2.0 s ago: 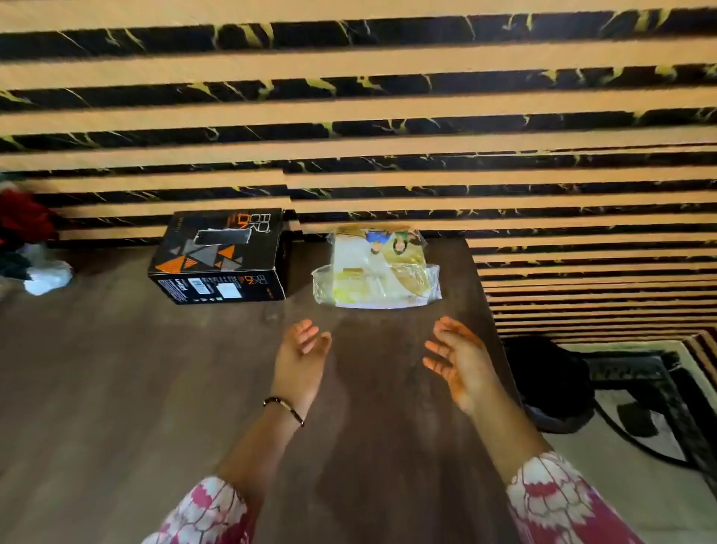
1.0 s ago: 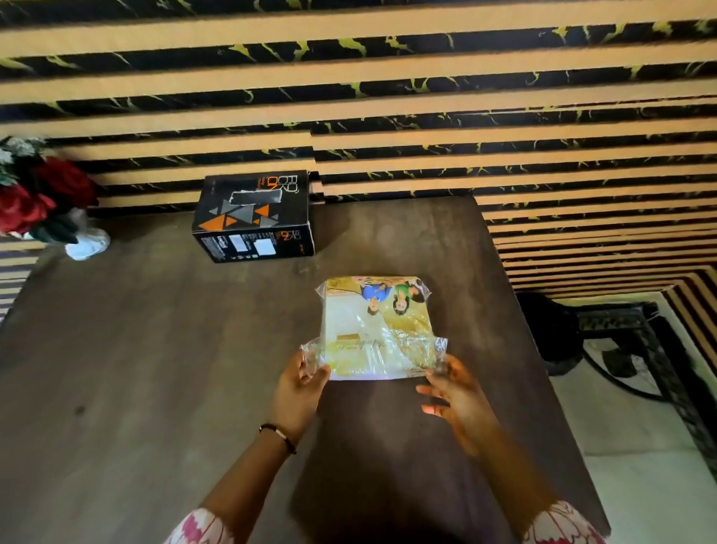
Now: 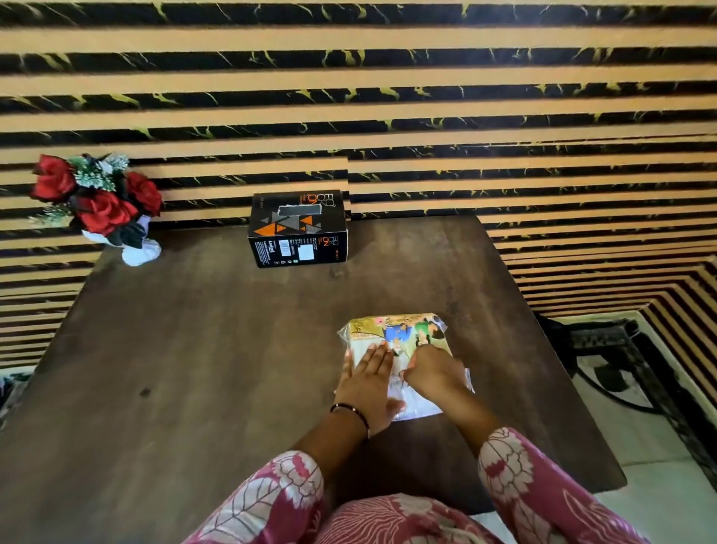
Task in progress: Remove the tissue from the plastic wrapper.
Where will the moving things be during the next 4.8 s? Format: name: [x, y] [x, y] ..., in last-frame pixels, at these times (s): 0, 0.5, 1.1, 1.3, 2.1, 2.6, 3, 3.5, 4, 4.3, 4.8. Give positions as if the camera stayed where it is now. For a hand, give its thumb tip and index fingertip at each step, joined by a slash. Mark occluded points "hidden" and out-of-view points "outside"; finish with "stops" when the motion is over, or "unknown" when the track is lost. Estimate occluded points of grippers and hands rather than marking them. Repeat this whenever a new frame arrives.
clear and yellow plastic wrapper: [398, 357] [402, 350] [401, 347] [401, 352] [399, 352] [402, 340] [405, 337] [415, 334] [440, 380] [423, 373] [400, 364]
stack of white tissues with orange border: [398, 366] [403, 359] [405, 340] [405, 340] [405, 340] [405, 340] [403, 331] [396, 329] [418, 369] [414, 369] [449, 363]
left hand: [403, 394]/[388, 341] [403, 387]/[385, 335] [409, 401]/[397, 358] [411, 424]/[409, 382] [403, 411]/[399, 392] [415, 359]/[415, 361] [429, 363]/[430, 363] [455, 355]/[460, 359] [378, 322]/[366, 317] [342, 338]/[345, 350] [374, 389]/[381, 336]
right hand: [400, 368]/[413, 359] [409, 361]/[401, 365] [431, 435]/[419, 436] [433, 454]/[426, 440] [423, 443]/[419, 444] [418, 407]/[410, 394] [419, 389]/[415, 377] [434, 353]/[420, 346] [424, 343]/[404, 353] [440, 364]/[430, 354] [475, 363]/[462, 341]

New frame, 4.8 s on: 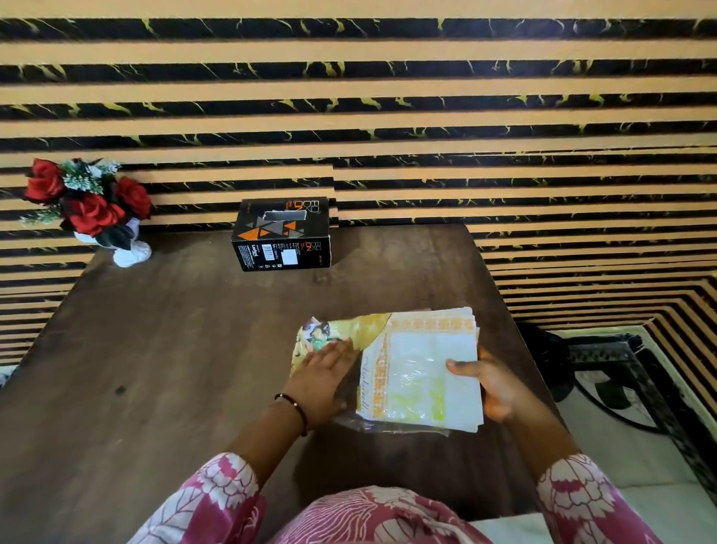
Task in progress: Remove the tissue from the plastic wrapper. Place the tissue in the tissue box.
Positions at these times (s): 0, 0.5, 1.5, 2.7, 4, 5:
clear and yellow plastic wrapper: [367, 368] [327, 365] [318, 370] [167, 386] [123, 389] [123, 389]
stack of white tissues with orange border: [420, 369] [482, 352] [465, 353] stops
black and orange tissue box: [282, 232] [282, 232] [282, 232] [282, 232] [281, 225] [286, 252]
left hand: [344, 394]/[353, 341] [323, 390]/[316, 383] [336, 428]/[315, 395] [109, 431]/[114, 386] [247, 244]/[234, 233] [254, 282]/[247, 265]
right hand: [442, 369]/[434, 347] [495, 361]/[493, 351] [343, 412]/[347, 364] [143, 430]/[141, 384] [304, 244]/[317, 231] [324, 265]/[337, 250]

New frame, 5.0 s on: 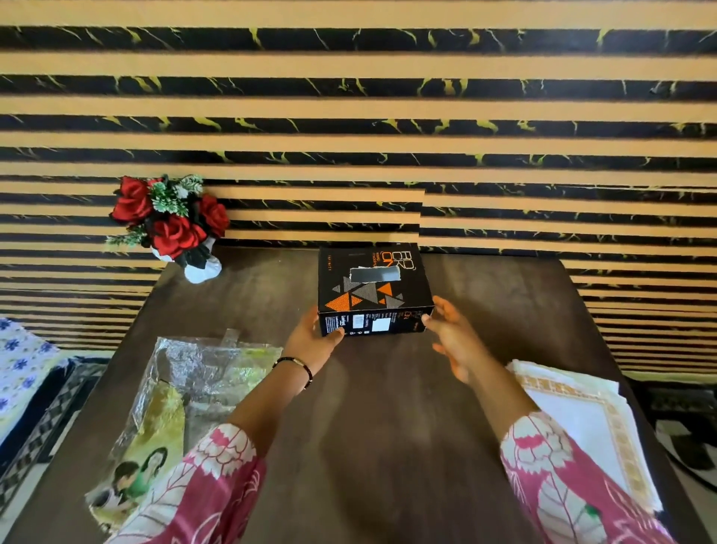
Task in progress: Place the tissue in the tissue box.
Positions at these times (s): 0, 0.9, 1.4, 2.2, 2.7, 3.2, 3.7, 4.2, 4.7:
black and orange tissue box: [374, 290] [379, 406] [380, 428] [376, 431] [379, 427] [373, 425] [347, 419] [351, 426] [353, 432]
left hand: [344, 328]/[334, 304] [304, 431]/[299, 416] [305, 446]/[288, 422] [416, 435]/[395, 381] [419, 439]/[396, 380] [420, 442]/[397, 380] [396, 442]/[376, 379] [397, 441]/[377, 379] [411, 452]/[377, 380]
right hand: [422, 315]/[432, 294] [468, 440]/[455, 425] [478, 449]/[465, 444] [439, 377]/[435, 356] [460, 366]/[448, 360] [464, 410]/[461, 375] [463, 446]/[463, 401] [454, 424]/[437, 420] [445, 498]/[419, 502]

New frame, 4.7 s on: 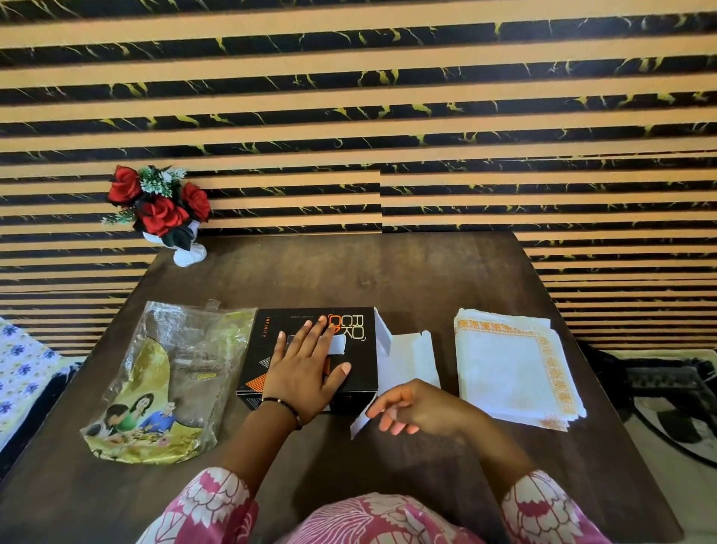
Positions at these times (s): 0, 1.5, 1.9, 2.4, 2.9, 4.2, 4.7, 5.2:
stack of white tissues with orange border: [515, 368] [515, 368] [515, 368] [515, 366] [515, 364] [366, 330] [399, 345] [430, 339]
black and orange tissue box: [309, 359] [309, 352] [311, 349] [313, 352] [312, 352] [275, 348] stops
left hand: [351, 361]/[331, 318] [367, 406]/[334, 318] [363, 410]/[333, 317] [363, 405]/[333, 319] [364, 401]/[335, 319] unknown
right hand: [389, 411]/[368, 416] [367, 312]/[361, 309] [430, 333]/[421, 329] [465, 402]/[490, 347] [479, 387]/[481, 346] [434, 319]/[398, 319] [435, 331]/[424, 336] [486, 339]/[452, 331]

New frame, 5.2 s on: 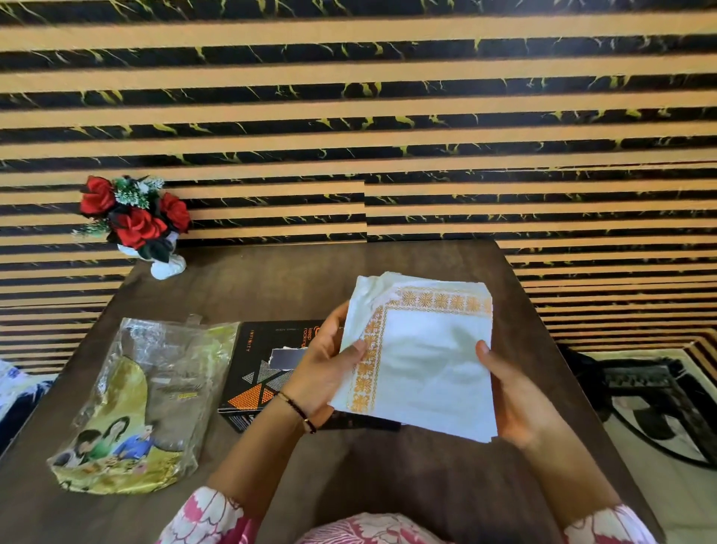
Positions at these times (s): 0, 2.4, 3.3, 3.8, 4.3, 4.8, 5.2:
stack of white tissues with orange border: [418, 354] [421, 384] [421, 395] [418, 385] [418, 382] [406, 374] [396, 375]
black and orange tissue box: [274, 372] [294, 373] stops
left hand: [371, 348]/[366, 307] [371, 408]/[375, 368] [370, 404]/[368, 372] [370, 404]/[368, 369] [373, 404]/[371, 365] [370, 403]/[368, 359] [371, 403]/[367, 359]
right hand: [473, 353]/[439, 344] [456, 391]/[443, 380] [450, 372]/[444, 384] [441, 384]/[433, 362] [429, 353]/[429, 362] [423, 365]/[421, 352] [411, 368]/[407, 360]

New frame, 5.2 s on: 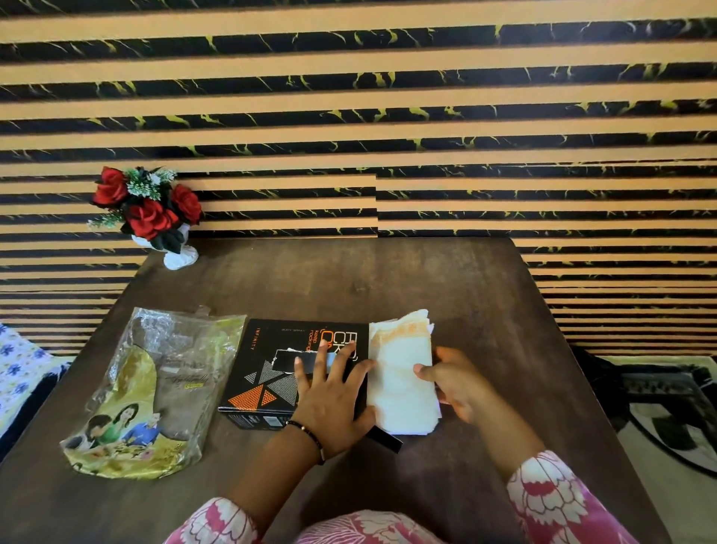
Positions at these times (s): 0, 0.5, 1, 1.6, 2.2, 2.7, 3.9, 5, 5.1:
stack of white tissues with orange border: [400, 376] [403, 383] [395, 385] [396, 384] [383, 381] [380, 378] [313, 362] stops
left hand: [374, 403]/[371, 358] [374, 404]/[370, 351] [374, 406]/[367, 350] [375, 405]/[368, 348] [375, 404]/[364, 348] [374, 406]/[364, 347] [374, 407]/[361, 346] [399, 420]/[396, 349] [401, 414]/[403, 346]
right hand: [416, 369]/[413, 360] [425, 384]/[422, 376] [411, 366]/[408, 365] [412, 369]/[404, 368] [403, 343]/[382, 353] [392, 339]/[361, 351] [368, 393]/[348, 384] [398, 390]/[390, 360] [399, 391]/[389, 365]

